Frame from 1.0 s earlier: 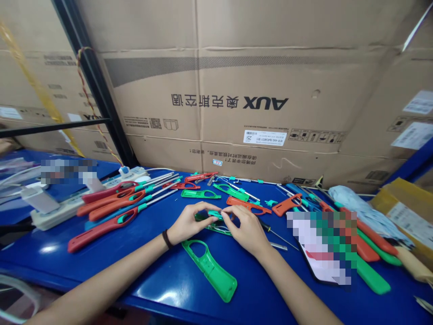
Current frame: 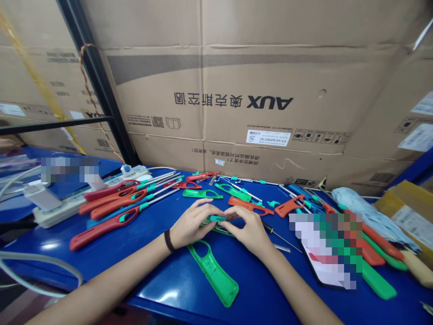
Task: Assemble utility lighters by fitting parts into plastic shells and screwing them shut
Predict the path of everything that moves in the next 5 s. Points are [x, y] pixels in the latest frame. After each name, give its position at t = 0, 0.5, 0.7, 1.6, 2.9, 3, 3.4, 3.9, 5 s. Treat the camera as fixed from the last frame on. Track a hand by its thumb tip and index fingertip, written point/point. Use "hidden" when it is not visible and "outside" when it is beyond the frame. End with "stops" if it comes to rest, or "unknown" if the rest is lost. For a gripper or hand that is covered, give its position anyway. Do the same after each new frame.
small teal trigger piece: [216, 218] [222, 214] [221, 211] [221, 225] [224, 219] [225, 218] [227, 217] [225, 222] [225, 222]
left hand: [216, 220]/[224, 216] [217, 219]/[221, 214] [218, 218]/[219, 207] [215, 218]/[220, 221] [218, 219]/[220, 221] [219, 219]/[221, 222] [221, 226]/[220, 222] [222, 235]/[219, 226] [215, 232]/[223, 234]
right hand: [222, 223]/[222, 219] [230, 217]/[224, 219] [231, 215]/[226, 217] [219, 230]/[223, 219] [226, 225]/[219, 215] [226, 224]/[221, 213] [232, 223]/[225, 212] [229, 227]/[222, 214] [228, 228]/[221, 211]

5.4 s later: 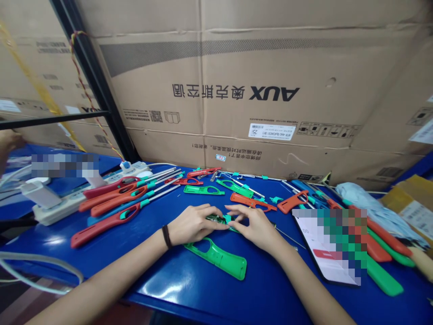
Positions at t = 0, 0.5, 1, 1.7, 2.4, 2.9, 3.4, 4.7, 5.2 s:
left hand: [217, 226]/[230, 229] [220, 230]/[230, 228] [226, 227]/[227, 229] [224, 233]/[225, 233] [227, 229]/[226, 230] [225, 229]/[226, 230] [226, 230]/[226, 230] [216, 239]/[226, 232] [215, 238]/[226, 230]

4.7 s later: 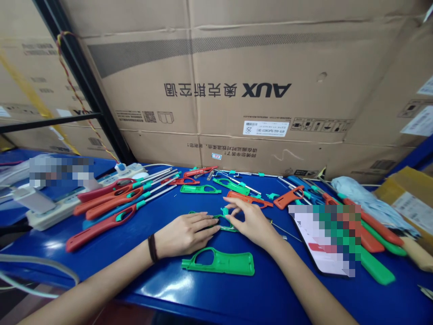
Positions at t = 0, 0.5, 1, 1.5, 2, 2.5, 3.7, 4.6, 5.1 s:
left hand: [212, 238]/[223, 230] [211, 236]/[223, 229] [217, 235]/[224, 233] [216, 229]/[223, 229] [216, 230]/[223, 228] [216, 229]/[220, 228] [216, 229]/[216, 228] stops
right hand: [228, 217]/[222, 199] [228, 217]/[222, 199] [229, 216]/[223, 198] [227, 224]/[220, 202] [228, 223]/[220, 201] [227, 225]/[217, 203] [227, 224]/[215, 207] [226, 224]/[216, 203] [227, 220]/[218, 202]

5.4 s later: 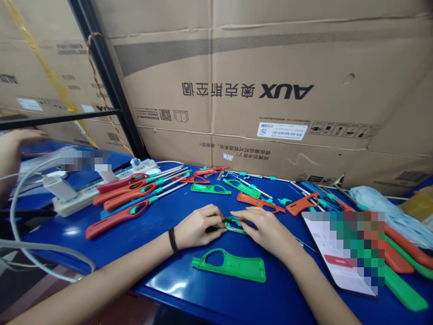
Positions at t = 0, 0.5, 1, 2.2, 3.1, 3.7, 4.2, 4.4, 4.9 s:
right hand: [242, 222]/[229, 215] [238, 225]/[231, 219] [241, 225]/[226, 218] [240, 224]/[226, 219] [241, 226]/[227, 219] [240, 225]/[224, 220] [240, 229]/[225, 223] [240, 230]/[223, 225] [241, 232]/[224, 225]

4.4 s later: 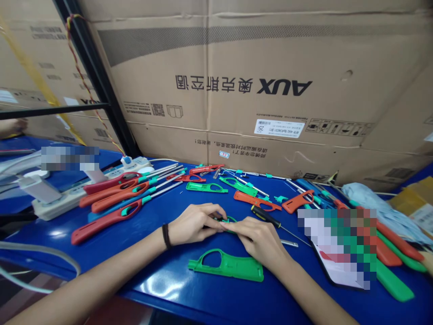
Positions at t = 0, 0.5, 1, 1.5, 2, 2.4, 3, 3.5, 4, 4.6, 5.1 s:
open green lighter body with metal nozzle: [228, 226] [225, 225] [226, 227] [224, 227] [224, 226] [223, 224] [222, 225] [221, 223] [221, 224] [221, 218] [221, 218]
left hand: [220, 230]/[227, 233] [219, 229]/[220, 231] [216, 234]/[226, 237] [217, 232]/[221, 237] [219, 234]/[225, 236] [218, 234]/[225, 237] [217, 233]/[224, 237] [215, 234]/[223, 237] [215, 233]/[223, 236] [224, 240]/[239, 220] [222, 232]/[239, 223]
right hand: [237, 229]/[220, 225] [238, 232]/[220, 225] [237, 230]/[226, 226] [235, 229]/[226, 227] [236, 229]/[228, 226] [237, 231]/[225, 230] [234, 231]/[222, 235] [238, 233]/[225, 227] [240, 230]/[227, 223] [255, 214]/[244, 209] [257, 213]/[246, 210]

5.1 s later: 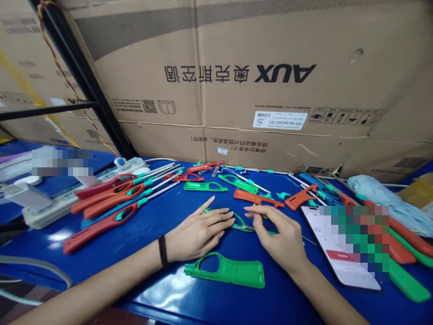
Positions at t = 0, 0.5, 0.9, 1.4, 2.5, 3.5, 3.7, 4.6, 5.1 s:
green plastic shell cover: [226, 270] [226, 270] [226, 270] [226, 270] [226, 270] [214, 266] [238, 236] [227, 211] [216, 212]
left hand: [222, 235]/[239, 224] [223, 236]/[240, 221] [217, 231]/[219, 191] [214, 231]/[219, 196] [213, 214]/[220, 198] [194, 192]/[204, 193] [198, 211]/[212, 199] [216, 223]/[224, 207] [205, 221]/[210, 208]
right hand: [258, 214]/[246, 211] [257, 215]/[246, 212] [241, 228]/[231, 221] [232, 238]/[219, 222] [253, 209]/[247, 207] [219, 277]/[206, 276] [230, 247]/[227, 243] [247, 213]/[253, 206] [244, 227]/[246, 218]

